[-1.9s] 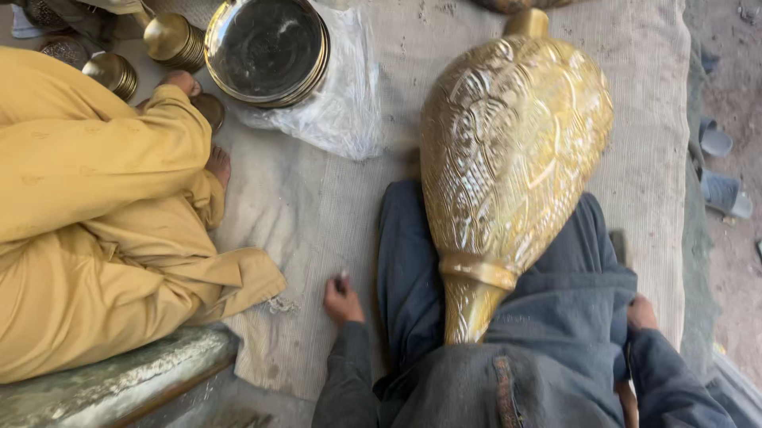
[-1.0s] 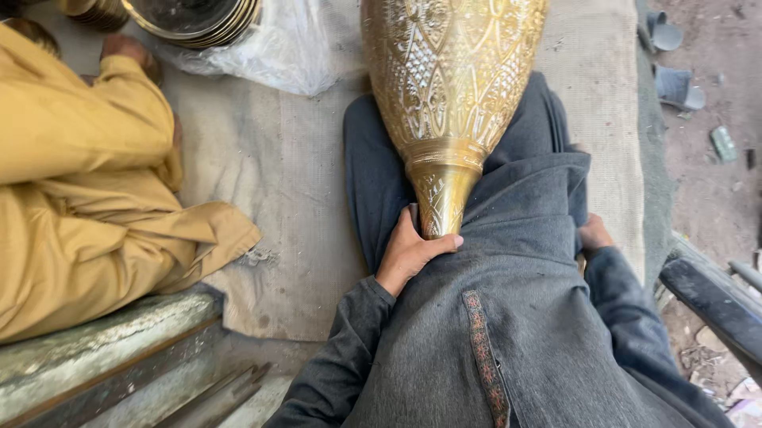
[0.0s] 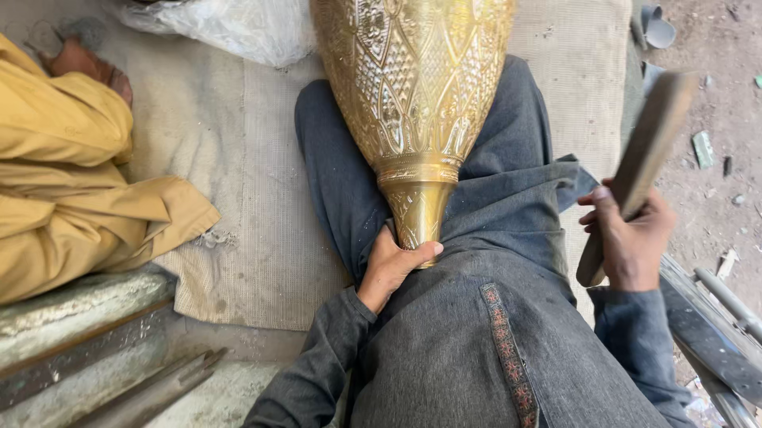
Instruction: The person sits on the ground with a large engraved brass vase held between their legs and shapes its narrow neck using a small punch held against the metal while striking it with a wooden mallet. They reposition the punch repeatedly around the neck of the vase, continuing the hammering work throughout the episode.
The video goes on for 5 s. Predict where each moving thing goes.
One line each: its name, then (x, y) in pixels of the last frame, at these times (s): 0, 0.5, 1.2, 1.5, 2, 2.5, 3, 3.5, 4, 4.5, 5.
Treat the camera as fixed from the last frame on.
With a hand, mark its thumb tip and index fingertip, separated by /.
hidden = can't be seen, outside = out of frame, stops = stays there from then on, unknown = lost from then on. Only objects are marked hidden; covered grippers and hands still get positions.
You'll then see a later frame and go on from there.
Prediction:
wooden mallet stick: (635, 178) (549, 181) (536, 204) (510, 220) (521, 223) (539, 228) (529, 234) (530, 231) (534, 227) (526, 231) (535, 233)
small metal punch: (391, 227) (359, 203) (397, 167) (413, 190) (442, 199) (444, 200) (440, 201) (441, 195) (444, 198) (439, 197) (433, 193)
left hand: (440, 245)/(424, 221) (368, 206)/(363, 194) (410, 185)/(403, 157) (422, 206)/(418, 176) (440, 220)/(458, 185) (439, 221)/(458, 189) (436, 223)/(454, 190) (439, 217)/(453, 182) (438, 219)/(453, 188) (436, 219)/(450, 186) (433, 217)/(442, 180)
right hand: (600, 191)/(602, 188) (507, 218)/(519, 206) (515, 226)/(543, 185) (499, 237)/(514, 188) (507, 242)/(523, 194) (523, 258)/(536, 212) (520, 260)/(535, 211) (520, 254)/(534, 205) (525, 254)/(540, 206) (522, 254)/(535, 204) (519, 257)/(524, 208)

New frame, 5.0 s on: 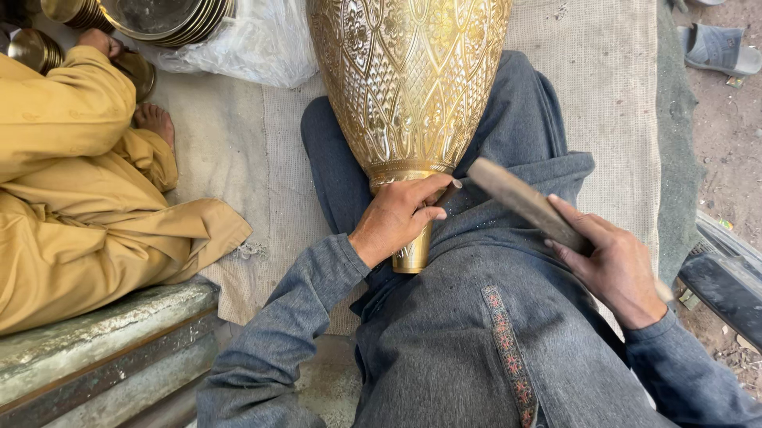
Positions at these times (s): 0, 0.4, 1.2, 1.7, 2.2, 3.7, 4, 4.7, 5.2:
wooden mallet stick: (562, 227) (552, 226) (571, 217) (554, 216) (558, 214) (554, 210) (543, 221) (552, 219) (557, 213)
right hand: (546, 253)/(548, 201) (544, 249)/(558, 195) (546, 251)/(553, 197) (541, 245)/(553, 190) (546, 243)/(564, 189) (544, 241)/(559, 185) (543, 245)/(557, 187) (543, 246)/(554, 188) (543, 236)/(562, 177)

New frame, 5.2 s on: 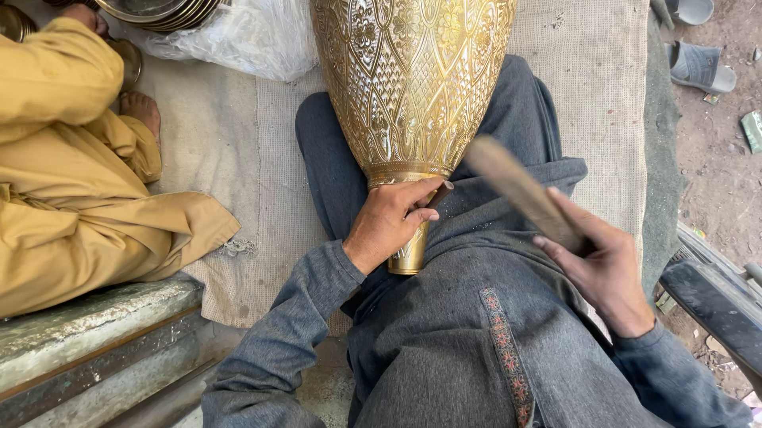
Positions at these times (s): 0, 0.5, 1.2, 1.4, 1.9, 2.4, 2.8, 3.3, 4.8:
wooden mallet stick: (550, 218) (548, 213) (550, 208) (571, 192) (549, 212) (554, 210) (554, 202) (553, 202) (560, 198)
left hand: (439, 218)/(442, 177) (438, 210)/(445, 171) (443, 205)/(446, 169) (443, 206)/(448, 170) (444, 209)/(448, 169) (441, 212)/(444, 171) (442, 202)/(444, 165) stops
right hand: (536, 241)/(556, 182) (535, 243)/(553, 187) (538, 232)/(560, 175) (536, 230)/(556, 174) (535, 232)/(552, 177) (536, 230)/(548, 177) (539, 231)/(556, 174) (534, 227)/(558, 170) (541, 222)/(570, 158)

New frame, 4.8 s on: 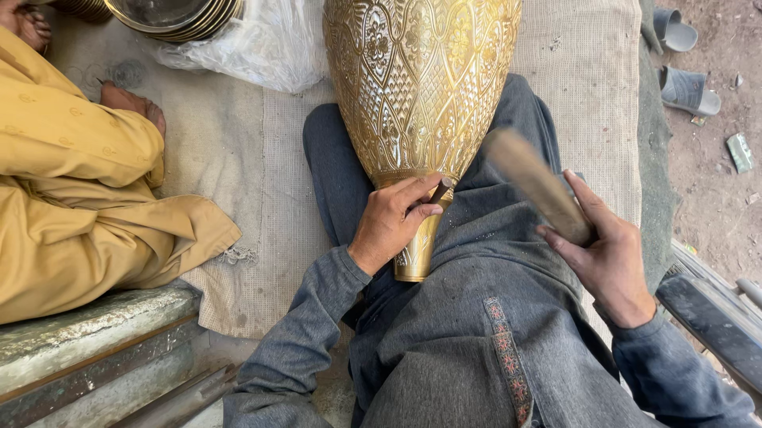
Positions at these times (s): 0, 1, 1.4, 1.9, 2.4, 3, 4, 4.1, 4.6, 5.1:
wooden mallet stick: (560, 210) (566, 196) (566, 200) (566, 198) (564, 196) (561, 204) (557, 200) (562, 205) (559, 197) (562, 190)
right hand: (541, 233)/(569, 172) (538, 238)/(550, 177) (540, 242)/(545, 174) (542, 233)/(561, 166) (537, 228)/(552, 166) (539, 236)/(548, 170) (538, 231)/(547, 167) (535, 228)/(541, 164) (535, 226)/(545, 156) (538, 229)/(532, 168)

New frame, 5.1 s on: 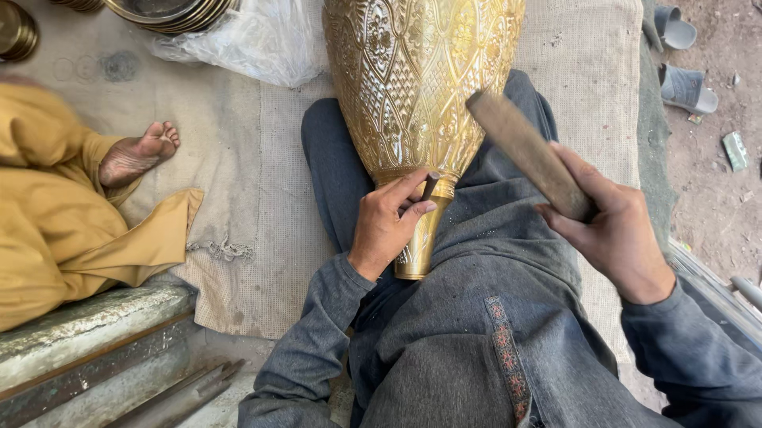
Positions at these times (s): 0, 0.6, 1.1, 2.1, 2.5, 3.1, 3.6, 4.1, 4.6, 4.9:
wooden mallet stick: (562, 188) (558, 189) (564, 164) (554, 188) (559, 171) (556, 178) (558, 159) (551, 162) (537, 156) (543, 166)
small metal punch: (427, 189) (422, 186) (426, 184) (423, 186) (423, 188) (404, 190) (414, 186) stops
left hand: (434, 205)/(428, 168) (431, 201)/(423, 165) (434, 200)/(429, 164) (434, 203)/(425, 171) (433, 204)/(423, 168) (418, 197)/(400, 171) (426, 196)/(411, 168) (429, 198)/(412, 169) (428, 201)/(410, 170) (429, 201)/(414, 174)
right hand: (538, 227)/(532, 165) (546, 211)/(549, 146) (532, 208)/(535, 143) (534, 214)/(529, 158) (540, 203)/(549, 138) (534, 195)/(523, 131) (520, 183)/(503, 118) (518, 195)/(497, 128) (522, 198)/(502, 137) (515, 201)/(495, 138)

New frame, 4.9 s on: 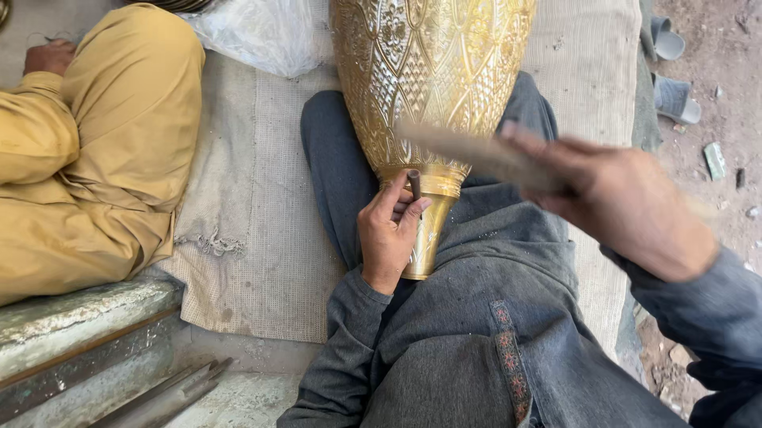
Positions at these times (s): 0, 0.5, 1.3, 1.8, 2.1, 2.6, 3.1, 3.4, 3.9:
wooden mallet stick: (550, 170) (557, 162) (535, 131) (535, 160) (568, 172) (565, 168) (546, 145) (559, 165) (558, 168)
left hand: (429, 200)/(415, 173) (421, 199)/(405, 171) (420, 201)/(402, 176) (421, 201)/(403, 173) (423, 199)/(403, 171) (423, 204)/(404, 174) (414, 202)/(394, 176) (417, 202)/(397, 175) (420, 201)/(400, 172)
right hand: (520, 204)/(504, 140) (526, 188)/(519, 115) (516, 177)/(520, 91) (507, 188)/(485, 135) (516, 194)/(483, 145) (514, 192)/(496, 133) (523, 181)/(509, 113) (507, 188)/(476, 132) (503, 200)/(461, 145)

